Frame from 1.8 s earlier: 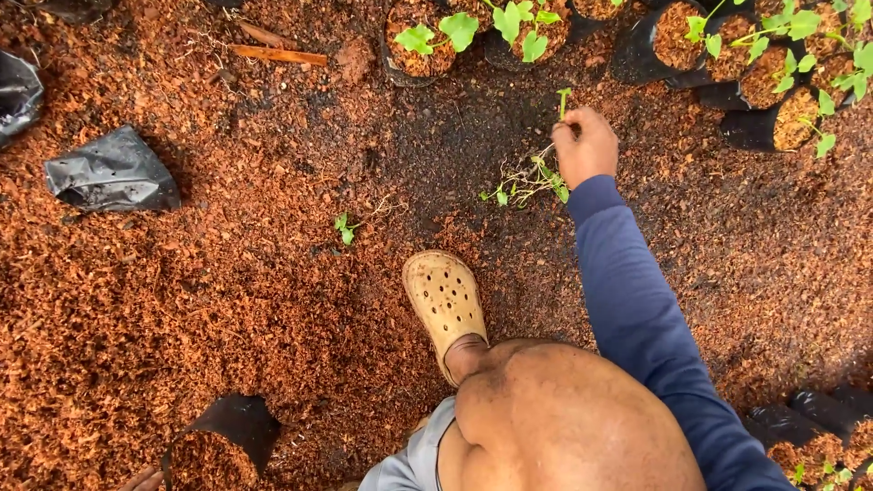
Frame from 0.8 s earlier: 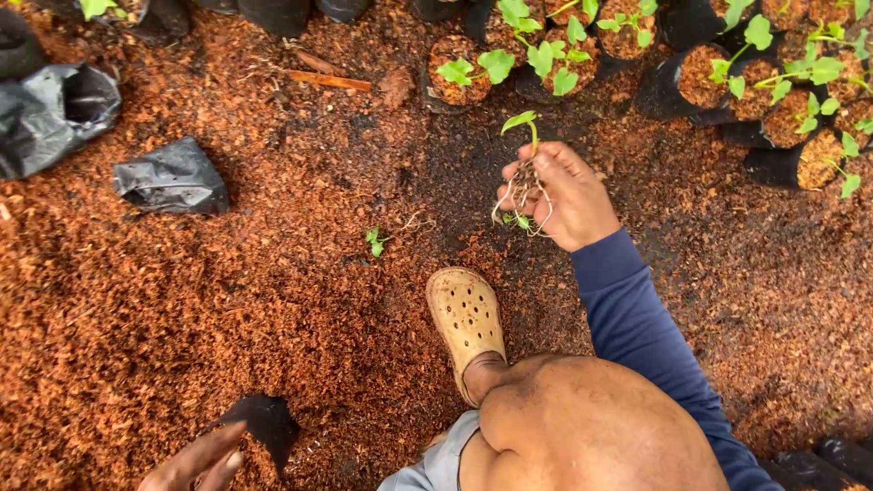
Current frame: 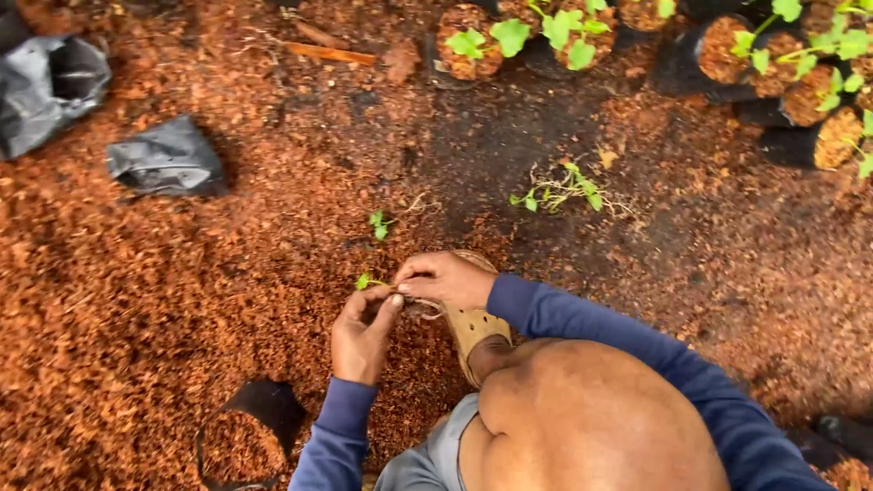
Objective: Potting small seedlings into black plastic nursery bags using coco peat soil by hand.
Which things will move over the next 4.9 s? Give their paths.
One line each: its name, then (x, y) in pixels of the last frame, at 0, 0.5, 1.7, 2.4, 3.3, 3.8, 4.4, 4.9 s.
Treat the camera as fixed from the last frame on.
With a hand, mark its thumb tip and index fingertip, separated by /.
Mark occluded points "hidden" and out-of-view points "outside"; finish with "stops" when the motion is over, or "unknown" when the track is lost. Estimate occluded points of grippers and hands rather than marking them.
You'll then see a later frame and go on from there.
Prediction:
small seedling with pale roots: (387, 286) (387, 290) (384, 298) (366, 298) (378, 303) (378, 304) (363, 314) (355, 308)
two-leaf seedling with branching roots: (531, 199) (531, 199) (531, 199) (527, 203) (500, 145) stops
left hand: (400, 301)/(391, 293) (399, 300)/(393, 299) (396, 307)/(390, 306) (378, 310)/(372, 306) (390, 315)/(385, 310) (388, 318)/(382, 313) (372, 324)/(366, 322) (368, 319)/(364, 318)
right hand: (403, 293)/(399, 287) (405, 290)/(400, 286) (479, 228)/(479, 237) (541, 191)/(527, 192) (558, 192)/(555, 191) (560, 191)/(562, 190) (408, 226)/(406, 223) (565, 226)/(562, 224)

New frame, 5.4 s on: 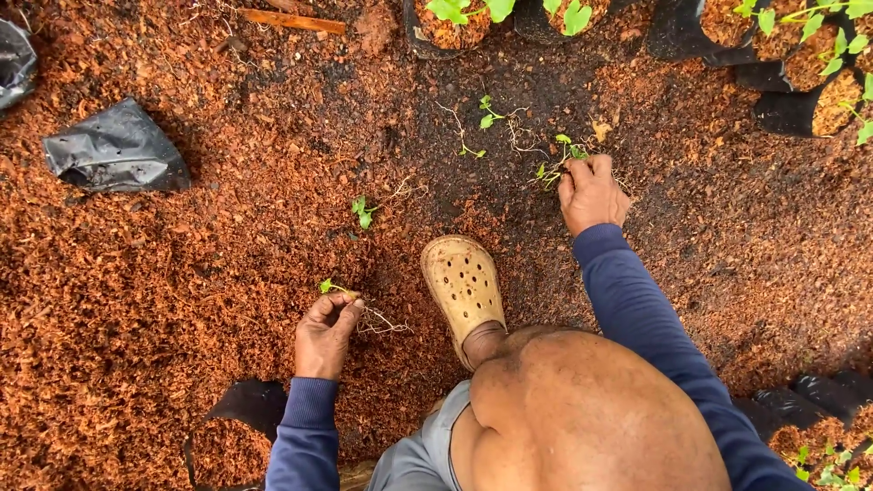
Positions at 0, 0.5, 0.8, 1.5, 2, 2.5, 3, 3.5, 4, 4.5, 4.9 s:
small seedling with pale roots: (348, 293) (353, 292) (354, 291) (358, 290) (359, 288) (357, 289) (359, 290) (352, 285) (296, 310) (149, 466) outside
two-leaf seedling with branching roots: (492, 113) (492, 113) (492, 113) (492, 113) (492, 113) (492, 113) (486, 113) (477, 118) (299, 266) outside outside
thin leafy seedling: (547, 173) (510, 165) (457, 162) stops
broad-leaf seedling with long root: (568, 160) (546, 148) (561, 128) (567, 167) stops
left hand: (362, 304)/(357, 303) (366, 302)/(362, 299) (366, 304)/(362, 300) (370, 302)/(366, 298) (373, 301)/(368, 297) (372, 301)/(367, 296) (372, 302)/(368, 298) (366, 299)/(360, 294) (313, 328)/(308, 319) (194, 473)/(179, 464) outside
right hand: (571, 176)/(570, 169) (556, 165)/(554, 167) (563, 139)/(560, 137) (478, 179)/(479, 174) (467, 133)/(453, 127) (492, 130)/(489, 129) (508, 112)/(507, 107) (498, 129)/(492, 122) (371, 229)/(353, 231) outside outside

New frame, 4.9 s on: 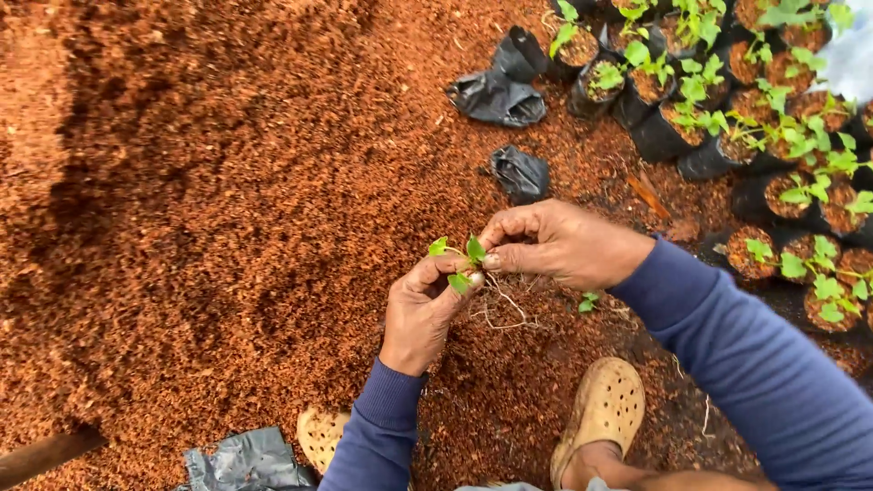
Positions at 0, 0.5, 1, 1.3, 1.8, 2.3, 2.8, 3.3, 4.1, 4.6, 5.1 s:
small seedling with pale roots: (453, 252) (437, 264) (388, 269) (383, 262) (397, 274) (377, 248) (343, 297) (369, 315) (409, 334) (427, 357) (433, 359)
two-leaf seedling with branching roots: (473, 262) (455, 272) (407, 277) (407, 265) (426, 275) (400, 263) (359, 301) (383, 312) (425, 325) (439, 344) (443, 350)
left hand: (479, 283)/(469, 275) (452, 291)/(446, 287) (411, 288)/(406, 283) (408, 283)/(400, 276) (428, 285)/(417, 276) (402, 269)/(394, 259) (368, 309)/(362, 307) (392, 318)/(390, 314) (424, 326)/(424, 318) (434, 348)/(433, 334) (434, 350)/(433, 339)
right hand: (492, 257)/(486, 267) (467, 271)/(461, 273) (433, 276)/(417, 278) (441, 274)/(419, 268) (453, 275)/(436, 271) (472, 242)/(465, 238) (456, 333)/(454, 333) (450, 356)/(451, 326) (448, 347)/(442, 349) (440, 349)/(450, 339) (449, 365)/(446, 324)

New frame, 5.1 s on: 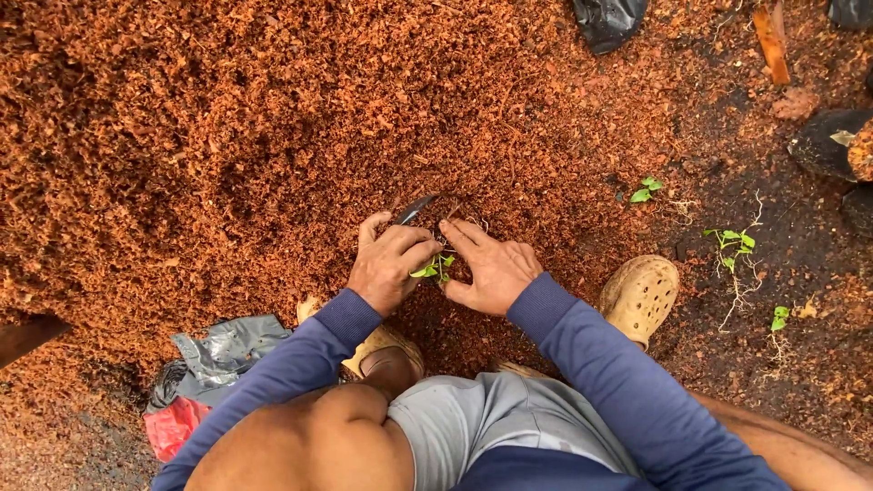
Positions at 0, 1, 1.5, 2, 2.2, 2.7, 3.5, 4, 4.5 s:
small seedling with pale roots: (428, 269) (431, 263) (434, 261) (437, 278) (437, 278) (437, 278) (418, 237) (423, 230) (423, 230)
two-leaf seedling with branching roots: (443, 263) (443, 258) (447, 252) (449, 270) (449, 270) (449, 270) (432, 237) (436, 231) (436, 231)
left hand: (432, 260)/(434, 249) (431, 256)/(430, 247) (432, 254)/(426, 247) (428, 257)/(426, 253) (432, 258)/(428, 254) (426, 254)/(429, 257) (421, 238)/(420, 225) (424, 258)/(414, 226) (425, 250)/(423, 234)
right hand: (449, 282)/(451, 225) (450, 285)/(460, 241) (463, 237)/(456, 226) (386, 160)/(375, 108) (443, 164)/(435, 143) (434, 233)/(415, 212) (446, 258)/(449, 239) (441, 245)/(422, 212) (452, 249)/(446, 231)

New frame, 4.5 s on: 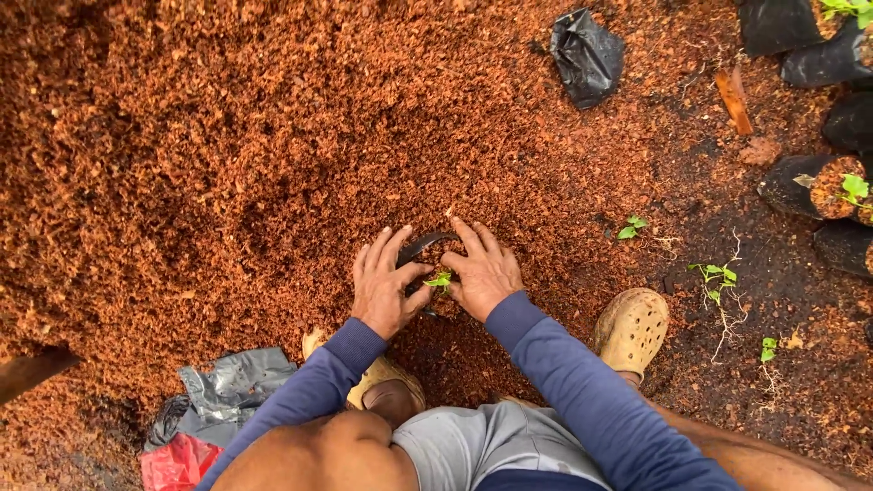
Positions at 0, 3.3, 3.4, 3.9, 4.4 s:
left hand: (429, 288)/(427, 272) (396, 293)/(398, 318) (393, 297)/(395, 316) (390, 305)/(403, 310) (387, 302)/(408, 285)
right hand: (455, 286)/(449, 270) (463, 269)/(465, 231) (480, 238)/(477, 216) (403, 116)/(398, 109) (368, 136)/(365, 128)

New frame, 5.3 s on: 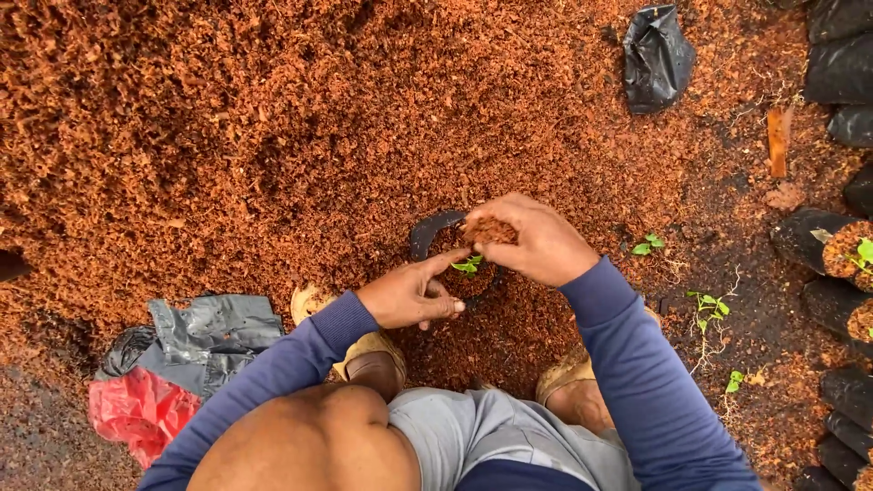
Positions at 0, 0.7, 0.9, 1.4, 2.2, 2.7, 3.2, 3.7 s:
left hand: (458, 309)/(460, 254) (454, 316)/(456, 268) (443, 294)/(452, 258) (441, 248)/(441, 211) (444, 281)/(458, 233) (449, 261)/(455, 241) (452, 253)/(457, 237) (445, 279)/(412, 232)
right hand: (484, 243)/(475, 220) (468, 247)/(454, 243) (485, 247)/(477, 245) (485, 267)/(500, 238) (495, 287)/(503, 241) (485, 289)/(490, 253) (466, 319)/(449, 281) (485, 229)/(482, 208)

